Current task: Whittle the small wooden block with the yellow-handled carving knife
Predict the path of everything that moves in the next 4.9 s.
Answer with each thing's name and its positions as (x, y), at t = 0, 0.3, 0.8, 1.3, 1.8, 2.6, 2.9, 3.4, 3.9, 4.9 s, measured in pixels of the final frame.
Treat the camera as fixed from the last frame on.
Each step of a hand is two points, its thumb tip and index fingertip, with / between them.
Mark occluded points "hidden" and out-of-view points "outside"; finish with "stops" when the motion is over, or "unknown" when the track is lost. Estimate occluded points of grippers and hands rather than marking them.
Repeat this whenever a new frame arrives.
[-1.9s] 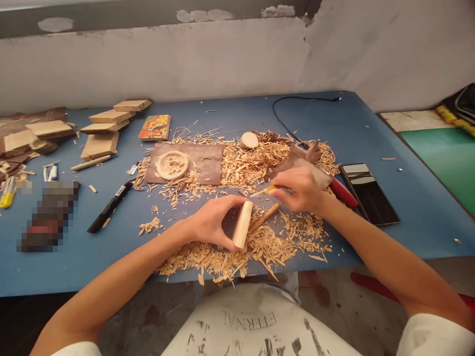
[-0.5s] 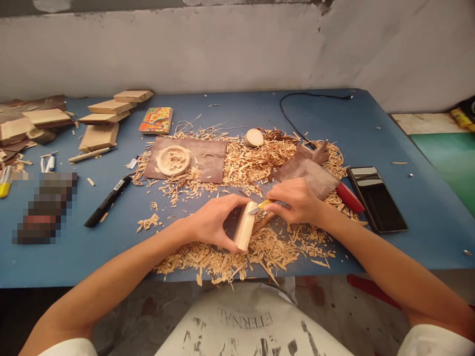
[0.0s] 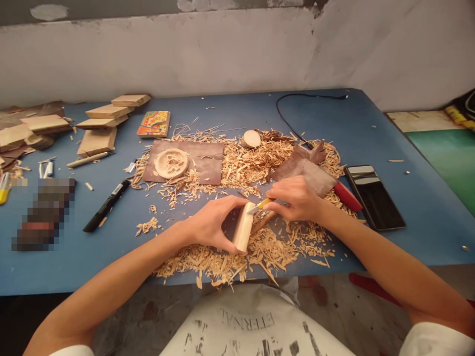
yellow-handled carving knife: (263, 204) (265, 200) (269, 193) (265, 202) (262, 204) (259, 204) (260, 205) (260, 204) (263, 199) (265, 210)
left hand: (244, 255)/(251, 209) (245, 255)/(251, 208) (245, 256)/(251, 207) (243, 256)/(252, 209) (244, 255)/(251, 209) (249, 248)/(246, 203) (248, 246)/(246, 204) (247, 247)/(246, 203) (249, 245)/(247, 200) (246, 251)/(250, 203)
right hand: (263, 208)/(270, 203) (266, 203)/(273, 199) (269, 197)/(277, 192) (265, 206)/(272, 202) (262, 210)/(269, 205) (259, 207)/(269, 209) (260, 208)/(270, 209) (259, 206)/(269, 208) (261, 204)/(272, 202) (265, 213)/(272, 211)

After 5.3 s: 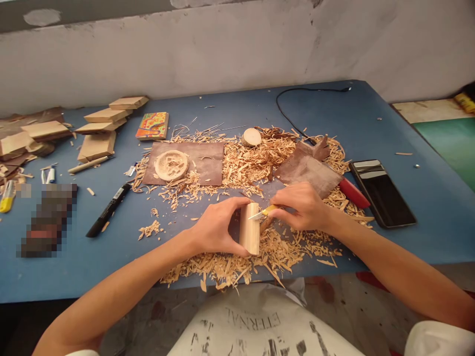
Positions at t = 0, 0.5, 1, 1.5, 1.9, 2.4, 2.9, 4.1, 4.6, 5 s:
yellow-handled carving knife: (268, 211) (268, 210) (267, 206) (269, 201) (272, 195) (287, 176) (264, 208) (280, 182) (267, 206) (269, 200)
right hand: (268, 215)/(275, 211) (268, 214)/(275, 211) (266, 210)/(272, 208) (267, 206)/(275, 203) (268, 201)/(278, 198) (284, 180)/(290, 181) (265, 213)/(272, 209) (280, 184)/(287, 185) (267, 211)/(275, 208) (269, 206)/(275, 202)

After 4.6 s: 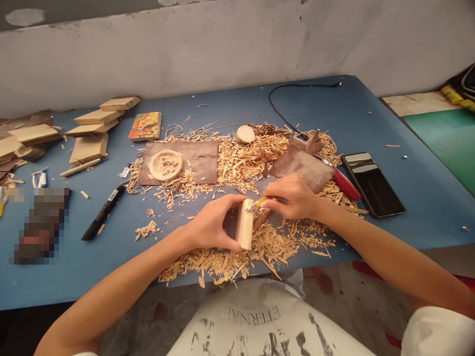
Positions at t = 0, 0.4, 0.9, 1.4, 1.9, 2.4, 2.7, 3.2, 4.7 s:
small wooden block: (245, 223) (244, 222) (245, 226) (244, 224) (244, 224) (244, 219) (242, 214) (244, 225) (245, 222)
yellow-handled carving knife: (261, 201) (263, 196) (283, 156) (262, 202) (263, 199) (264, 190) (261, 187) (267, 189) (262, 197)
right hand: (262, 206)/(270, 203) (264, 201)/(269, 197) (279, 164)/(286, 168) (262, 206)/(269, 204) (262, 203)/(268, 202) (264, 195)/(269, 191) (265, 181)/(273, 183) (265, 194)/(273, 195) (262, 200)/(270, 198)

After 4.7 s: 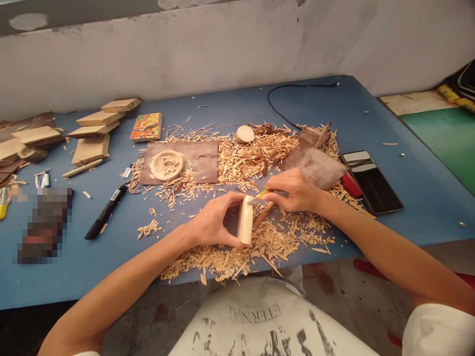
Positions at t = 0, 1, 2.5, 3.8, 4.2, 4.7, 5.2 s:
small wooden block: (246, 220) (246, 223) (246, 222) (236, 198) (234, 201) (231, 197) (233, 201)
yellow-handled carving knife: (262, 195) (271, 179) (263, 200) (270, 179) (266, 181) (258, 178) (259, 180)
left hand: (249, 248)/(249, 200) (248, 253)/(250, 204) (250, 251)/(249, 203) (247, 230)/(238, 183) (241, 230)/(239, 184) (237, 225)/(238, 180) (240, 229)/(241, 182)
right hand: (262, 198)/(270, 196) (270, 182)/(279, 183) (264, 202)/(270, 199) (268, 182)/(278, 181) (264, 185)/(275, 182) (253, 182)/(268, 179) (255, 185)/(269, 183)

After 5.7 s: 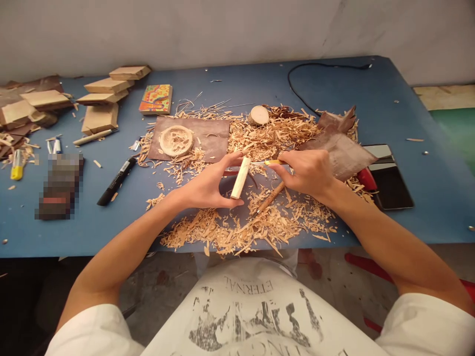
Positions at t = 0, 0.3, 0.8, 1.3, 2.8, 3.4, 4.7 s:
small wooden block: (240, 178) (234, 175) (231, 172) (236, 183) (237, 177) (243, 181) (243, 193)
yellow-handled carving knife: (272, 163) (271, 164) (272, 165) (268, 171) (274, 172) (267, 188) (258, 182)
left hand: (241, 203)/(251, 153) (234, 195)/(247, 151) (243, 192)/(245, 153) (247, 213)/(255, 160) (247, 200)/(248, 154) (250, 210)/(247, 151) (250, 222)/(254, 179)
right hand: (269, 167)/(280, 167) (269, 167)/(282, 169) (269, 169)/(280, 169) (265, 175)/(276, 173) (273, 177)/(278, 173) (268, 194)/(271, 184) (258, 185)/(261, 185)

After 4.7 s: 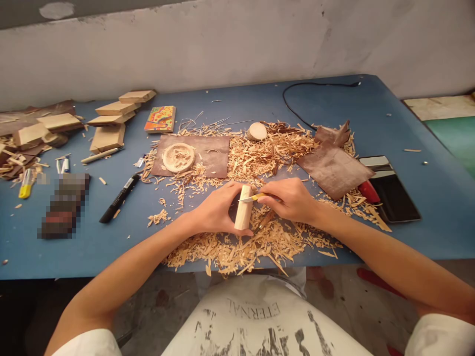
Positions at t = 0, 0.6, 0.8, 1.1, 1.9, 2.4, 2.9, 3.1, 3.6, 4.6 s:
yellow-handled carving knife: (258, 197) (260, 191) (262, 187) (263, 184) (261, 191) (260, 192) (260, 191) (260, 188) (265, 183) (266, 182)
right hand: (258, 200)/(262, 199) (259, 195)/(268, 195) (260, 192)/(270, 190) (262, 188)/(272, 186) (259, 194)/(255, 182) (259, 195)/(256, 185) (257, 194)/(270, 196) (259, 191)/(271, 192) (262, 189)/(274, 188) (269, 179)/(280, 180)

